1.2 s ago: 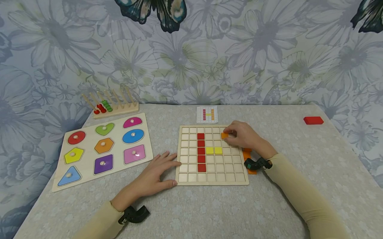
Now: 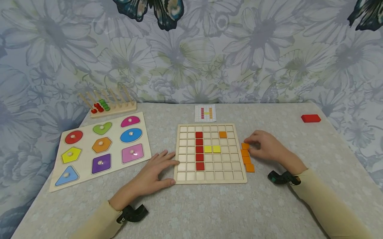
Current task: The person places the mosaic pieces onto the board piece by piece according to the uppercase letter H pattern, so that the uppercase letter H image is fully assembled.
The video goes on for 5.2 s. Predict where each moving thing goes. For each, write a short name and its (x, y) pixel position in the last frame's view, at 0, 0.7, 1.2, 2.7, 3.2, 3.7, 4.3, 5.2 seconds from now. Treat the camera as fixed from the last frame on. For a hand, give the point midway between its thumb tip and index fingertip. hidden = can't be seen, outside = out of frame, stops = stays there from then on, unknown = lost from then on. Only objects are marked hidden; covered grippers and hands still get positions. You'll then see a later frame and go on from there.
orange square mosaic tile: (245, 146) (246, 145) (247, 140) (224, 140) stops
right hand: (242, 146) (243, 146) (244, 140) (221, 141) (220, 141) (220, 141) (221, 141) (237, 148)

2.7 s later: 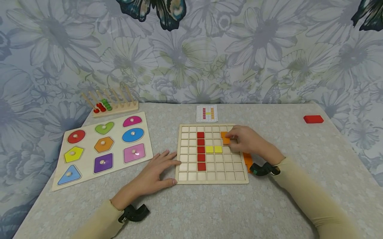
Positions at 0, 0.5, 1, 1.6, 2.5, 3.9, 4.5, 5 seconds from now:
orange square mosaic tile: (247, 155) (247, 155) (247, 155) (247, 155) (247, 155) (247, 150) (247, 150) (249, 142)
right hand: (223, 141) (222, 142) (222, 141) (223, 141) (239, 148) (241, 151) (242, 150) (244, 143)

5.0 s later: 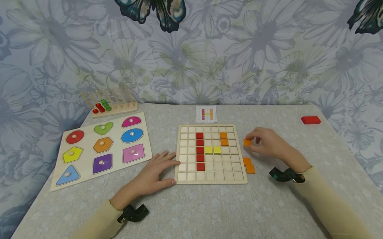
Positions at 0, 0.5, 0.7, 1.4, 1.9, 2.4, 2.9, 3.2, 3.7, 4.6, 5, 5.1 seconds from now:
orange square mosaic tile: (247, 143) (238, 141) (235, 141) (231, 144) (229, 145) (228, 147) (226, 148) stops
right hand: (243, 144) (233, 142) (230, 142) (224, 145) (223, 147) (222, 148) (220, 150) (219, 150) (222, 148) (239, 159) (242, 155) (243, 155)

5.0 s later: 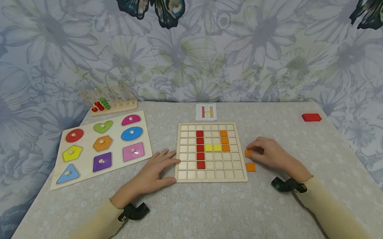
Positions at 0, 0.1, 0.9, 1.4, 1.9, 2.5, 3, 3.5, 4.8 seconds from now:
orange square mosaic tile: (248, 153) (248, 154) (249, 153) (249, 153) (249, 152) (249, 152) (247, 148) (234, 147) (228, 153)
right hand: (243, 153) (243, 153) (244, 154) (244, 154) (245, 153) (245, 153) (242, 149) (229, 148) (222, 155)

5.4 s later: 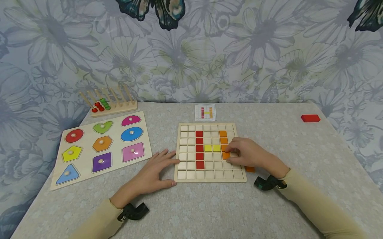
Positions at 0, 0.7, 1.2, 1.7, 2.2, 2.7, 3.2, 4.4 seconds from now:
orange square mosaic tile: (250, 169) (250, 169) (250, 169) (250, 169) (250, 167) (251, 166) (251, 165) (241, 155)
right hand: (221, 157) (222, 157) (238, 162) (241, 167) (243, 168) (244, 167) (244, 167) (235, 156)

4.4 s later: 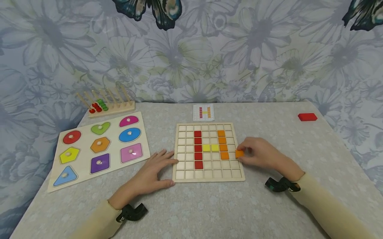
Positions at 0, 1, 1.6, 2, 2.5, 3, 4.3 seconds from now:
orange square mosaic tile: (239, 154) (227, 156) (227, 158) (226, 159) (226, 162) (226, 162) hidden
right hand: (233, 155) (221, 158) (221, 160) (220, 161) stops

